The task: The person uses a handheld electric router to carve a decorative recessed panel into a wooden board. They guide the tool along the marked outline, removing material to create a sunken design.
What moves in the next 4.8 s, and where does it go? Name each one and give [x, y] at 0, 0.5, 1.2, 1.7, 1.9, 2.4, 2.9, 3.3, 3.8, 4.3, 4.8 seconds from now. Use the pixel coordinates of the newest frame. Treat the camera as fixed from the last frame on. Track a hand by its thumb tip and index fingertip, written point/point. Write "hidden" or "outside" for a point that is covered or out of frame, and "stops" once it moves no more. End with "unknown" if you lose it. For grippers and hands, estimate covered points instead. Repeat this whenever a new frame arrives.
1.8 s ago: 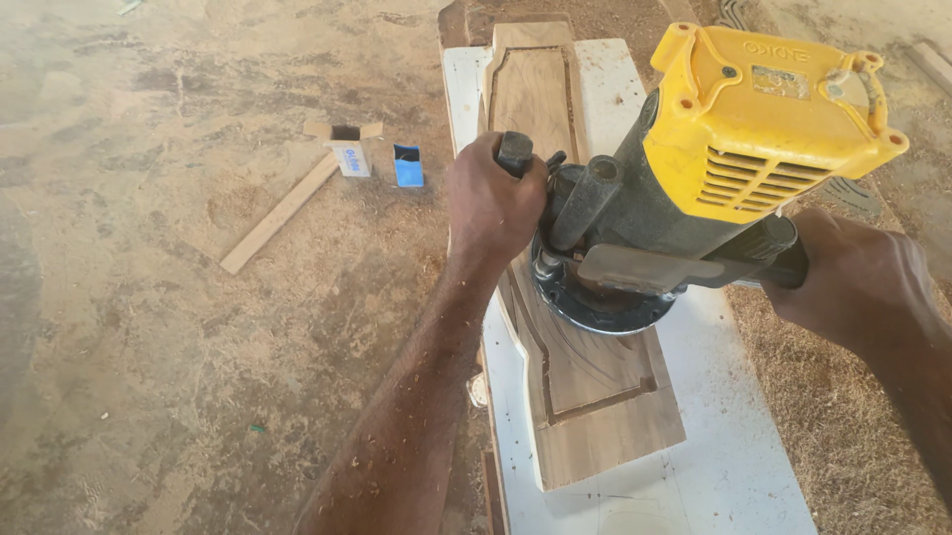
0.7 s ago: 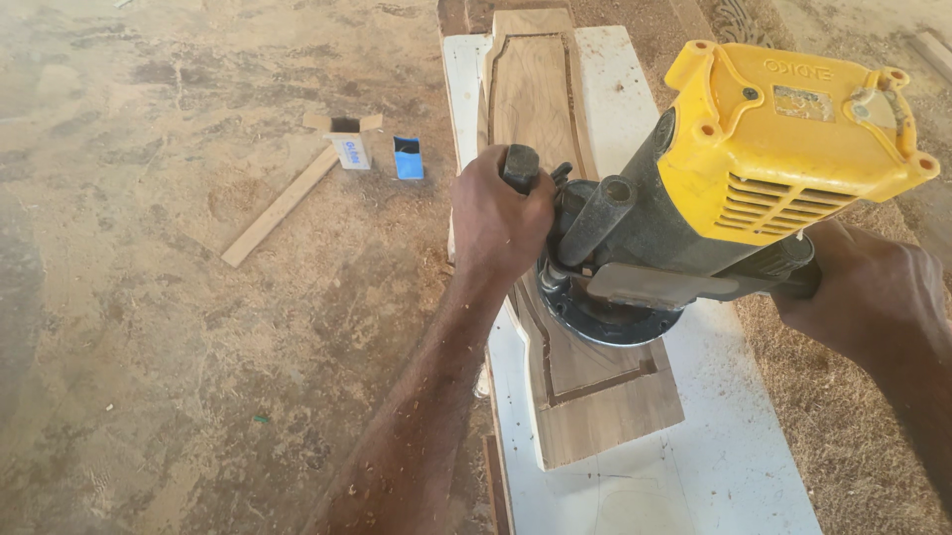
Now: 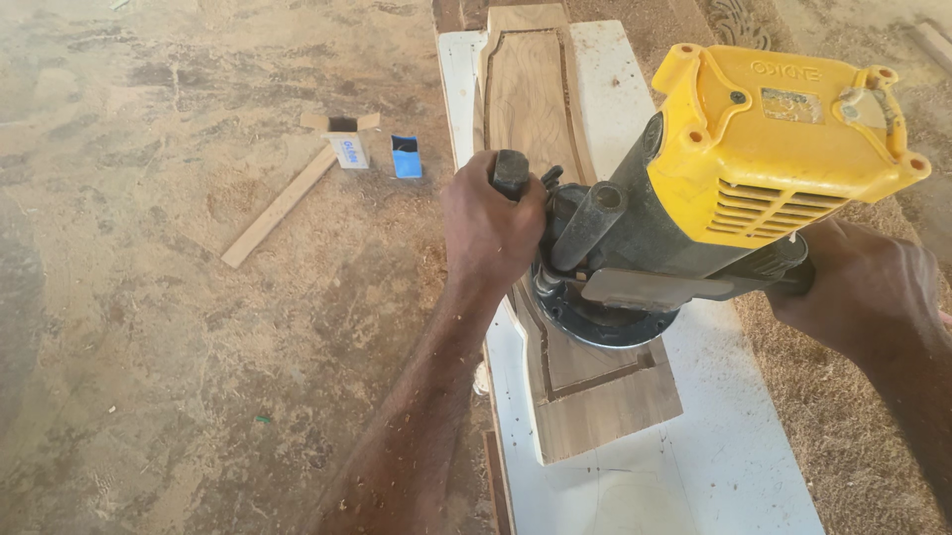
left hand: [530, 177]/[520, 184] [528, 178]/[518, 183] [534, 179]/[522, 186] [553, 159]/[540, 161] [555, 156]/[542, 158] [562, 158]/[548, 160] [569, 160]/[554, 164] [570, 163]/[556, 167] [567, 166]/[553, 168] [561, 172]/[548, 178] [582, 170]/[569, 172]
right hand: [773, 283]/[801, 259] [769, 284]/[800, 254] [779, 294]/[806, 268] [785, 261]/[819, 253] [791, 258]/[817, 238] [798, 266]/[834, 257] [804, 282]/[832, 251] [800, 270]/[834, 258] [800, 274]/[832, 263] [802, 276]/[840, 268] [817, 309]/[847, 278]

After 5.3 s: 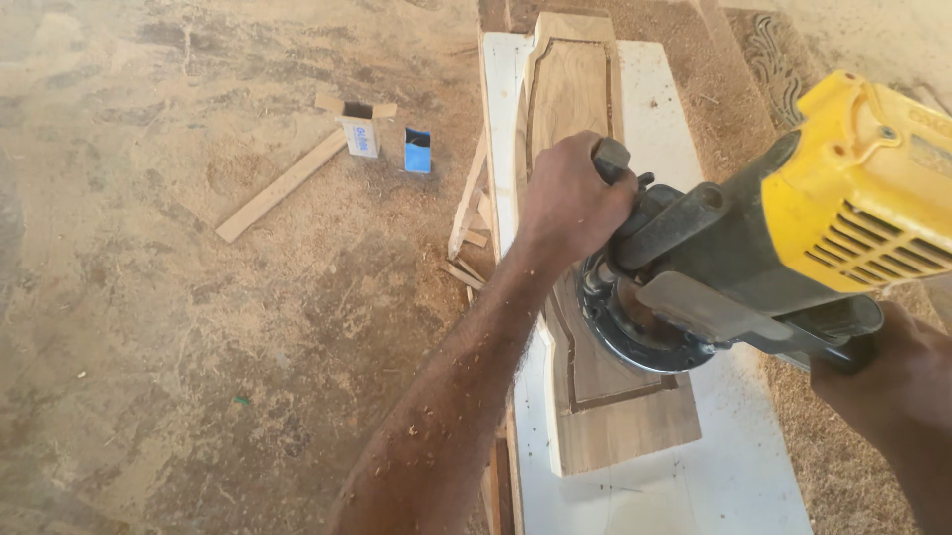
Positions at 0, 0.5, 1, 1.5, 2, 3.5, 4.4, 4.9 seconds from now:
left hand: [624, 179]/[611, 172] [610, 155]/[595, 151] [598, 154]/[585, 154] [568, 160]/[553, 164] [563, 158]/[546, 162] [583, 137]/[566, 141] [614, 140]/[605, 134] [644, 142]/[631, 150]
right hand: [820, 346]/[858, 334] [807, 329]/[851, 316] [788, 308]/[826, 302] [772, 301]/[797, 290] [769, 295]/[798, 290] [781, 276]/[810, 266] [800, 314]/[835, 304] [809, 337]/[843, 352]

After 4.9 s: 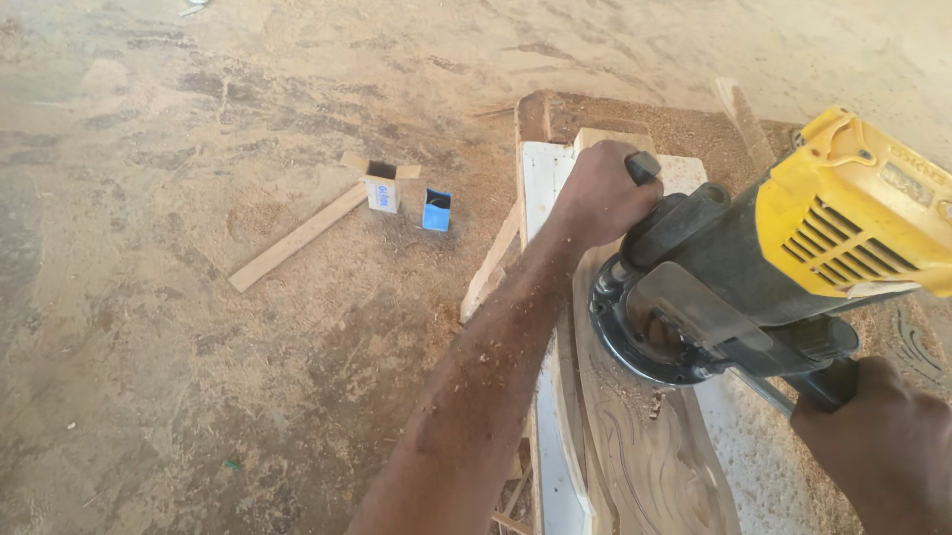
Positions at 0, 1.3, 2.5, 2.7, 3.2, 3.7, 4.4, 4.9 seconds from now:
left hand: [652, 184]/[639, 191] [641, 186]/[629, 185] [610, 206]/[591, 201] [605, 212]/[586, 203] [588, 223]/[569, 213] [583, 222]/[567, 215] [630, 197]/[623, 189] [632, 195]/[622, 190]
right hand: [818, 388]/[854, 405] [816, 377]/[848, 387] [795, 361]/[799, 329] [787, 357]/[796, 328] [785, 349]/[806, 339] [780, 359]/[798, 334] [804, 361]/[837, 348] [801, 348]/[827, 330]

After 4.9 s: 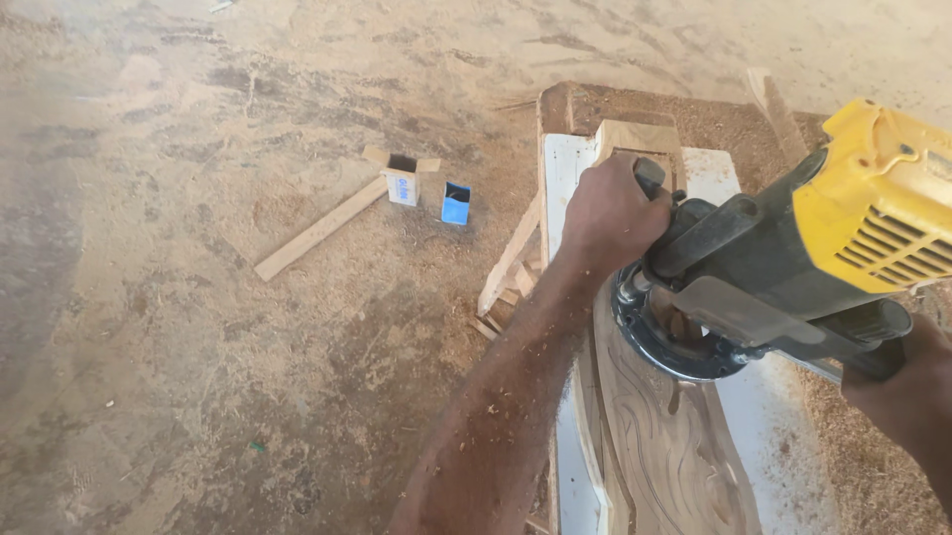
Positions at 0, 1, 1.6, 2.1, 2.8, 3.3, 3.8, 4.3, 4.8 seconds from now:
left hand: [657, 192]/[646, 186] [650, 197]/[628, 190] [639, 201]/[615, 194] [634, 209]/[614, 202] [625, 219]/[602, 211] [618, 226]/[601, 217] [609, 237]/[593, 229] [602, 247]/[587, 237] [595, 259]/[582, 250]
right hand: [837, 356]/[868, 338] [834, 343]/[834, 315] [825, 350]/[820, 319] [821, 351]/[832, 323] [821, 360]/[838, 343] [815, 364]/[842, 353] [808, 365]/[829, 355] [804, 378]/[821, 362] [807, 387]/[827, 370]

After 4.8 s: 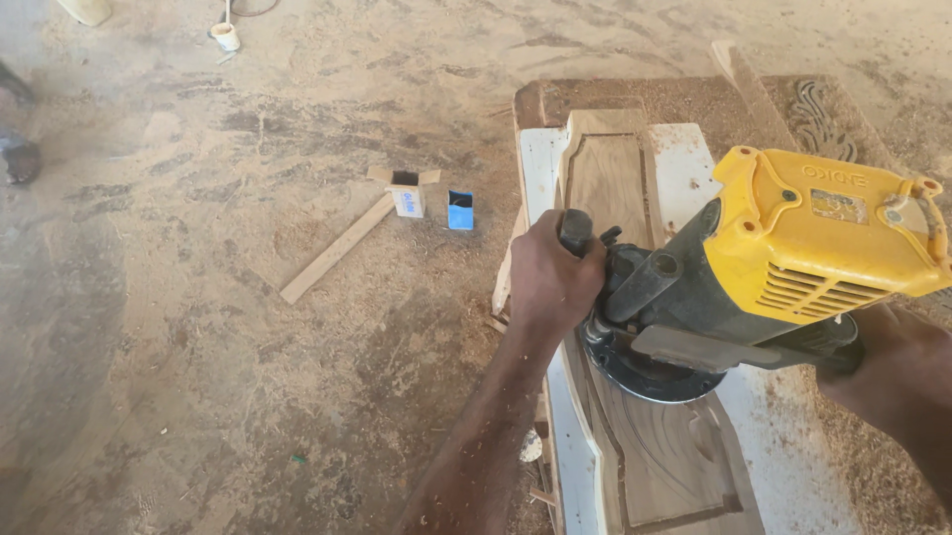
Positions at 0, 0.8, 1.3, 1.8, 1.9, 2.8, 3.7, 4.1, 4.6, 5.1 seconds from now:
left hand: [591, 238]/[579, 231] [583, 250]/[572, 247] [583, 261]/[571, 260] [588, 255]/[573, 255] [589, 251]/[576, 250] [591, 243]/[578, 239] [586, 230]/[572, 226] [586, 227]/[573, 227] [590, 219]/[575, 214] [594, 212]/[583, 214]
right hand: [829, 345]/[847, 325] [824, 363]/[844, 338] [827, 370]/[840, 338] [825, 361]/[827, 335] [822, 364]/[820, 335] [831, 355]/[821, 329] [821, 343]/[828, 318] [823, 346]/[841, 318] [822, 334]/[849, 315] [824, 327]/[855, 314]

